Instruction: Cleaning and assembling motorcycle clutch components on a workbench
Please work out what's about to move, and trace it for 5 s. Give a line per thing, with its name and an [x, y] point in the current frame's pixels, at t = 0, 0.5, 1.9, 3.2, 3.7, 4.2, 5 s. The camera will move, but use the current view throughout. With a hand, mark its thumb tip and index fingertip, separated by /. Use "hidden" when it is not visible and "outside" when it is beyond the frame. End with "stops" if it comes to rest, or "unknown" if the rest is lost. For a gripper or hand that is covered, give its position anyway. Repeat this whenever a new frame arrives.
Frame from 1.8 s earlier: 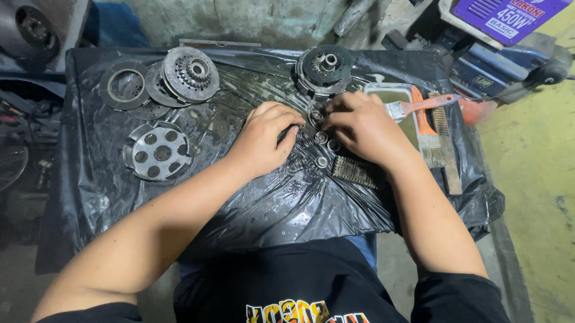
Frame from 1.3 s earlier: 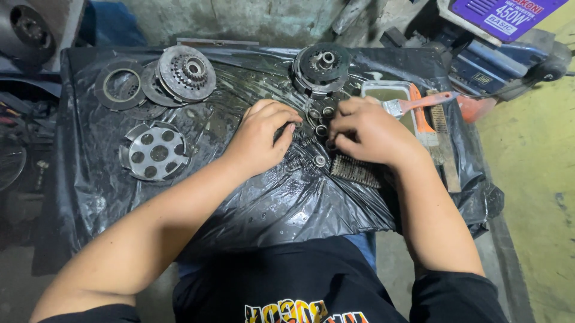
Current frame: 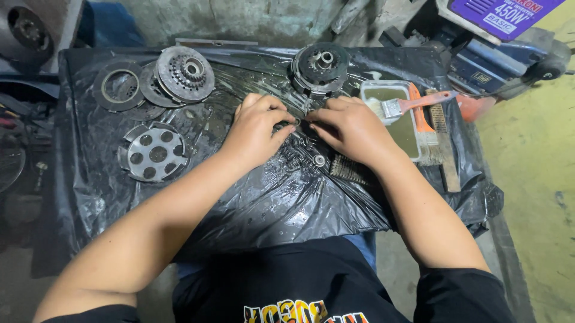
left hand: [289, 130]/[290, 122] [301, 126]/[303, 125] [292, 118]/[298, 115] stops
right hand: [313, 128]/[311, 120] [313, 132]/[315, 126] [332, 105]/[339, 99] [333, 104]/[339, 98] [334, 107]/[336, 100] [333, 98]/[343, 98] [336, 115]/[333, 101]

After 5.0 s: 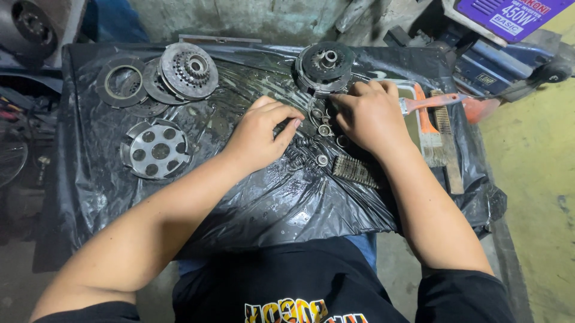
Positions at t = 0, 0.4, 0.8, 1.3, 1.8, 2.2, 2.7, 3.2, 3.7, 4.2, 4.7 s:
dark coil spring: [306, 142] [306, 142] [306, 142] [306, 142] [308, 142] [310, 144] [324, 128] [333, 117] [341, 109] hidden hidden
dark coil spring: hidden hidden hidden hidden hidden hidden [307, 156] [307, 156] [307, 156] [313, 136] [326, 117]
dark coil spring: hidden hidden hidden hidden hidden hidden hidden [290, 150] [286, 144] [291, 134] [296, 122]
left hand: [298, 122]/[301, 118] [298, 121]/[302, 119] [298, 123]/[302, 120] [297, 122]/[300, 117] [303, 166]/[302, 137] [297, 166]/[305, 139] [287, 157]/[303, 137] [295, 157]/[301, 145] [296, 149]/[301, 138] [300, 136]/[306, 128] [296, 129]/[300, 116]
right hand: [340, 114]/[337, 100] [339, 114]/[342, 103] [351, 98]/[350, 65] [328, 122]/[332, 114] [318, 153]/[316, 136] [317, 153]/[318, 139] [333, 129]/[340, 114] [335, 134]/[339, 116] [341, 120]/[355, 108] [318, 144]/[320, 132] [334, 124]/[331, 109]

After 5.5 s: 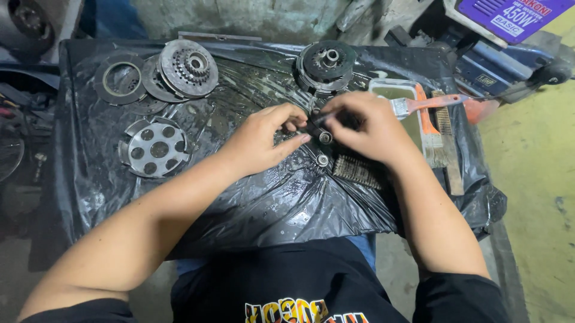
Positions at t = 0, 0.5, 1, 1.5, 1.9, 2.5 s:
left hand: [304, 137]/[305, 122] [286, 156]/[301, 140] [293, 133]/[302, 122] [296, 130]/[301, 122] [299, 127]/[300, 120] [306, 144]/[302, 112]
right hand: [326, 122]/[325, 113] [324, 152]/[327, 134] [316, 176]/[319, 160] [322, 153]/[318, 138] [354, 110]/[362, 96] [307, 145]/[309, 132]

